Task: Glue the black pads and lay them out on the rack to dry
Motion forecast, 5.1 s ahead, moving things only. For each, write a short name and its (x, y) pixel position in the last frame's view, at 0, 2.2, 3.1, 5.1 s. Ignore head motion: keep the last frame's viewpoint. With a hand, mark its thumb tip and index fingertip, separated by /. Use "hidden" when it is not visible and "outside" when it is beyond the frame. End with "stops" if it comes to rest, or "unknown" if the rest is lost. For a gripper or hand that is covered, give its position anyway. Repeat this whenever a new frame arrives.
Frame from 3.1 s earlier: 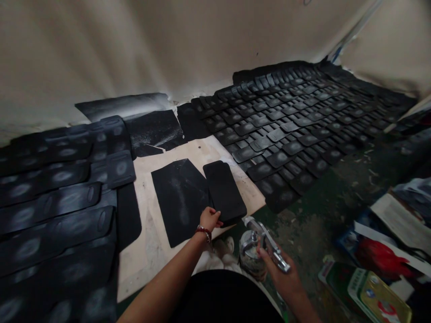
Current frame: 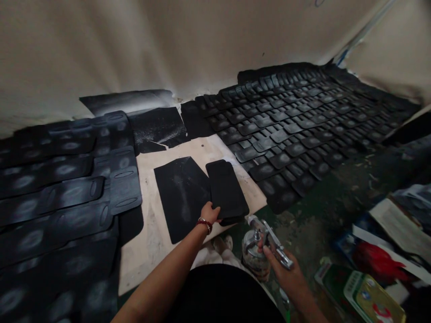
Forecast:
black rounded pad: (227, 189) (122, 226) (125, 220) (125, 220)
black rounded pad: hidden (221, 194) (229, 190) (124, 273)
left hand: (220, 208)/(216, 207) (126, 240)/(120, 244) (220, 213)/(217, 212) (133, 281)/(130, 286)
right hand: (265, 247)/(260, 244) (263, 250)/(260, 244) (269, 246)/(266, 239) (272, 248)/(269, 240)

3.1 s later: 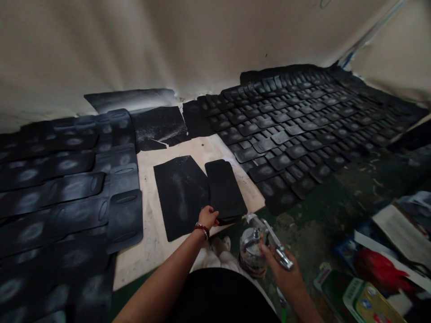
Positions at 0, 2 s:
black rounded pad: (226, 189) (119, 268)
left hand: (217, 212)/(214, 212) (127, 276)/(124, 282)

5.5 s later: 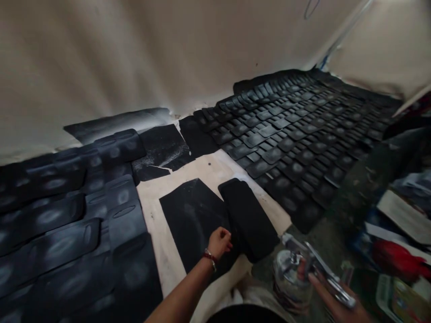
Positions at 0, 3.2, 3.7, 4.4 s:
metal glue spray gun: hidden hidden (314, 287) (327, 303)
black rounded pad: (248, 215) hidden (136, 162) (136, 162)
black rounded pad: hidden (241, 203) (249, 213) (249, 214)

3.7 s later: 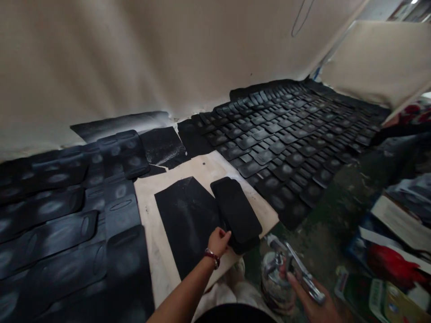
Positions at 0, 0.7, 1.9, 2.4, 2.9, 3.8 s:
metal glue spray gun: (286, 271) (296, 285) hidden hidden (271, 262) (297, 277)
black rounded pad: (237, 210) (238, 211) (239, 213) (143, 185) (139, 181) (139, 181)
left hand: (229, 231)/(225, 235) (235, 238)/(232, 240) (227, 235)/(225, 228) (138, 205)/(135, 201) (168, 213)/(169, 213) (233, 236)/(231, 236)
right hand: (289, 278)/(284, 272) (299, 288)/(291, 276) unknown

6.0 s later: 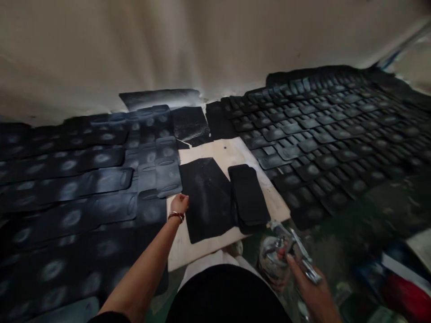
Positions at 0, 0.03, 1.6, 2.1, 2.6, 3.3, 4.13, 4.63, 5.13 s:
metal glue spray gun: (286, 253) (284, 254) (296, 261) (293, 257) (290, 254) (298, 266) (300, 265) (314, 267) (303, 260)
black rounded pad: (249, 194) (249, 194) (252, 194) (199, 201) (171, 209) (174, 206) stops
black rounded pad: hidden hidden hidden (251, 198) (251, 198) (252, 196) (252, 197) (251, 197) (176, 256)
left hand: (199, 200)/(199, 202) (199, 200)/(199, 202) (242, 216)/(243, 214) (190, 226)/(188, 218) (165, 227)/(161, 228) (243, 217)/(242, 218) (243, 219)/(242, 219) (239, 222)/(237, 212) (164, 289)/(163, 277)
right hand: (289, 260)/(284, 254) (289, 261)/(284, 255) (298, 261)/(292, 253) unknown

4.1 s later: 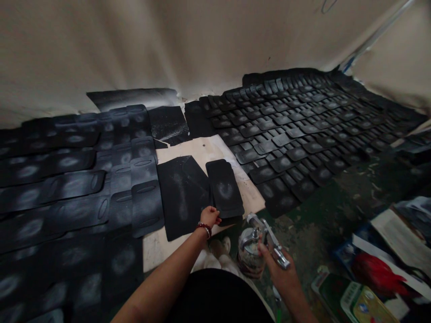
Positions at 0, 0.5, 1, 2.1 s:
metal glue spray gun: (260, 245) (273, 246) (266, 241) (262, 246)
black rounded pad: (225, 189) (223, 190) (149, 255) (150, 243)
left hand: (218, 212)/(217, 212) (213, 214)/(213, 205) (137, 290)/(136, 278) (216, 207)/(214, 206)
right hand: (262, 246)/(260, 242) (275, 252)/(275, 244) (269, 246)/(268, 239) (264, 248)/(260, 242)

